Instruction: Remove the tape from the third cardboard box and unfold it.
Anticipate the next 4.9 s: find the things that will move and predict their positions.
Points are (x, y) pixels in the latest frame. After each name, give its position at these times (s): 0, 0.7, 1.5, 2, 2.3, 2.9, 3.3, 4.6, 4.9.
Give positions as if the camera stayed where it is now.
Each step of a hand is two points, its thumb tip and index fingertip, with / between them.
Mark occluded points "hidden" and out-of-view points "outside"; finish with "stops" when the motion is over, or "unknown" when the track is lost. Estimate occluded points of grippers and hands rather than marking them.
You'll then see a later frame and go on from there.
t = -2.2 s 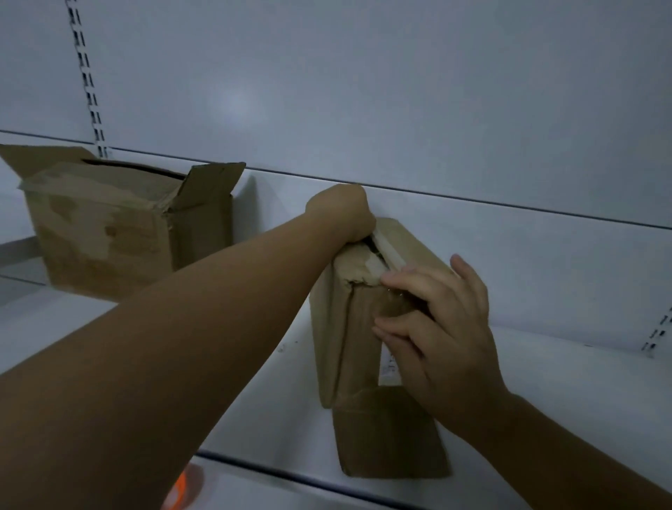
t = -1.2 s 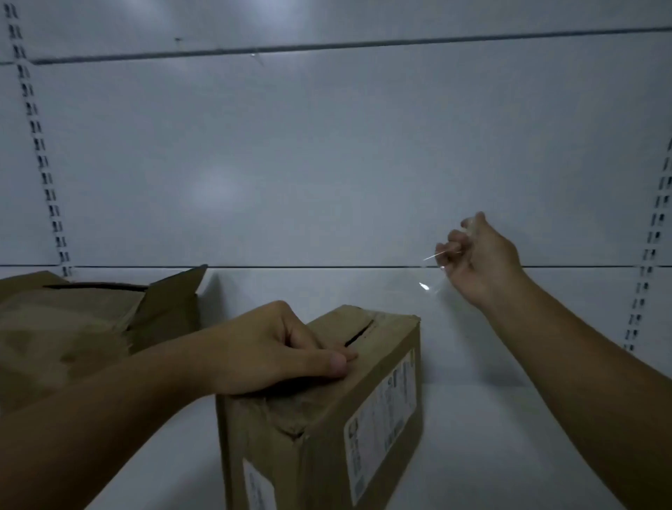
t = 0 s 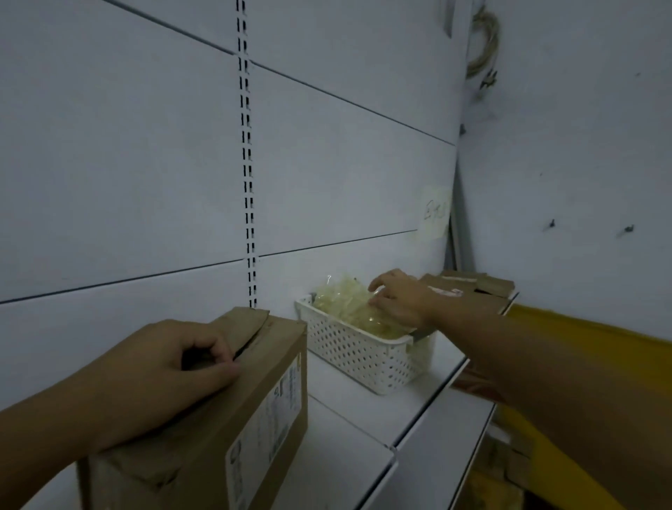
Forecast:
narrow cardboard box with white shipping labels: (215, 426) (174, 469) hidden hidden hidden hidden hidden outside outside
left hand: (240, 363)/(244, 367) (217, 357)/(194, 312) unknown
right hand: (368, 296)/(369, 294) (319, 266)/(310, 274) unknown

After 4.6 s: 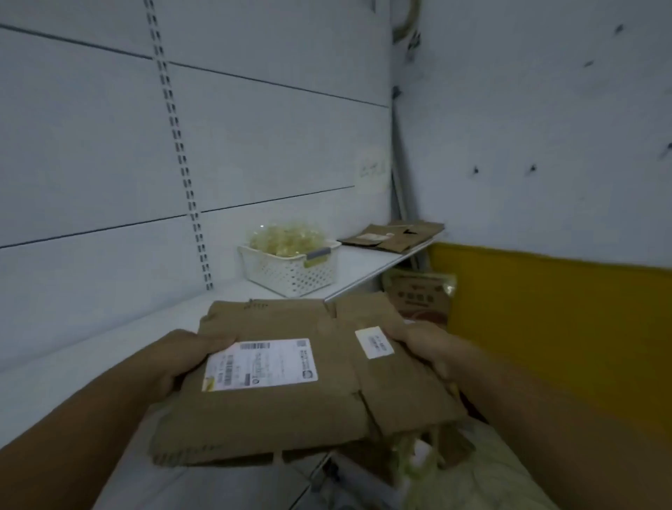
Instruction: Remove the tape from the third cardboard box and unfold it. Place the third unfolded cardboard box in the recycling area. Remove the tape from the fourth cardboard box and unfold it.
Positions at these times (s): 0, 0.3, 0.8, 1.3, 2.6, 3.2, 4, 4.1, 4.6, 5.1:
narrow cardboard box with white shipping labels: (304, 373) (467, 317) (478, 254) (490, 222) (405, 226) (404, 230) hidden hidden hidden hidden
left hand: (239, 339)/(229, 358) (394, 299)/(380, 307) (431, 249)/(428, 255) (440, 216)/(436, 221) (385, 237)/(366, 235) (384, 237)/(369, 251) outside outside unknown
right hand: (379, 322)/(379, 337) (509, 279)/(522, 308) (522, 237)/(534, 253) (511, 213)/(521, 220) (396, 224)/(393, 227) (381, 206)/(371, 199) (265, 466)/(176, 460) outside unknown

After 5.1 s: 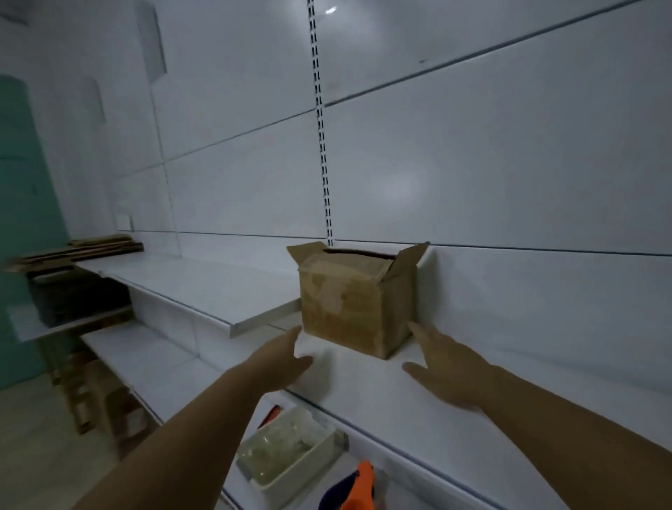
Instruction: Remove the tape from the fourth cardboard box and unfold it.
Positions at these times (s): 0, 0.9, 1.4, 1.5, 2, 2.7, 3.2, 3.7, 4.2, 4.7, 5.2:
stained brown cardboard box: (357, 299) (366, 286) (369, 325) (371, 339) (390, 353) (353, 323) (365, 329) (380, 334) stops
strip of clear packing tape: hidden hidden (383, 275) (390, 290) (396, 247) (375, 264) (318, 227) (452, 211) hidden hidden hidden
left hand: (317, 355)/(307, 327) (318, 312)/(307, 282) (366, 245)/(373, 239) (380, 266)/(383, 270) (382, 261)/(387, 264) (351, 248)/(352, 249) (297, 203)/(306, 208) (426, 170)/(444, 190) unknown
right hand: (401, 361)/(408, 318) (388, 306)/(395, 292) (423, 279)/(414, 335) (414, 304)/(414, 345) (418, 210)/(414, 223) (327, 283)/(345, 257) (338, 285)/(370, 278) (481, 172)/(432, 216) unknown

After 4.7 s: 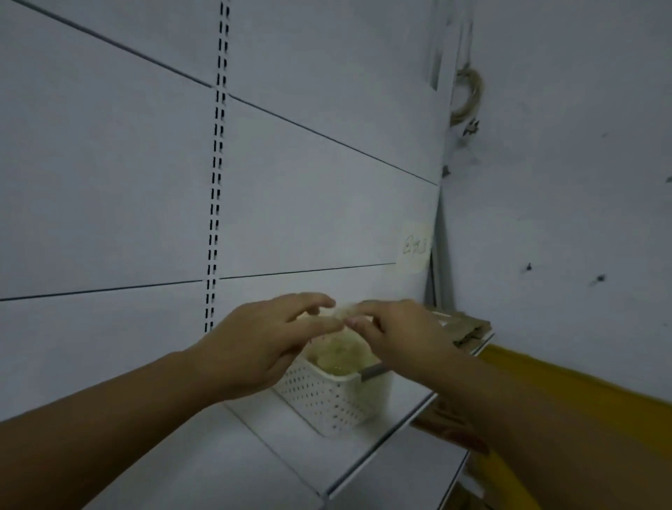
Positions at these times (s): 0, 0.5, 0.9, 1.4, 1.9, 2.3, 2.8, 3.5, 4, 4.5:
strip of clear packing tape: (341, 319) (337, 345) (332, 340) (342, 336) hidden hidden hidden hidden hidden hidden
left hand: (309, 337)/(337, 324) (324, 348)/(332, 345) (322, 340)/(335, 338) (332, 338)/(333, 328) outside unknown
right hand: (345, 310)/(344, 310) (343, 346)/(333, 345) (339, 344)/(339, 311) (350, 366)/(349, 340) (269, 372)/(261, 310) unknown

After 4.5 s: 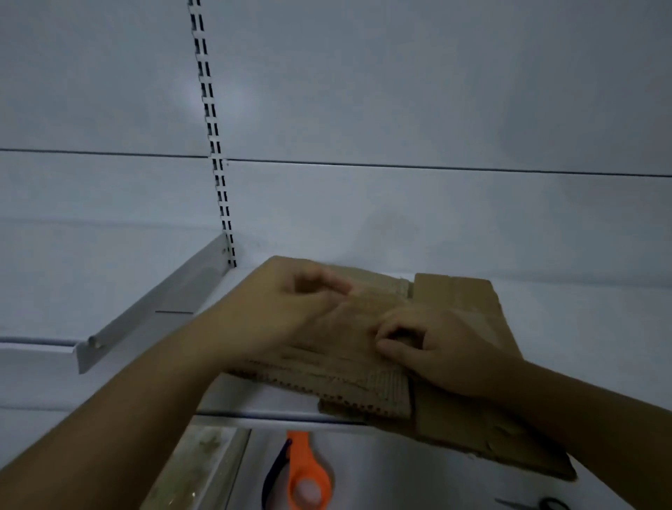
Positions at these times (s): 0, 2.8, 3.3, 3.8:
stained brown cardboard box: (388, 352) outside outside outside
left hand: (351, 297)/(363, 294) outside unknown

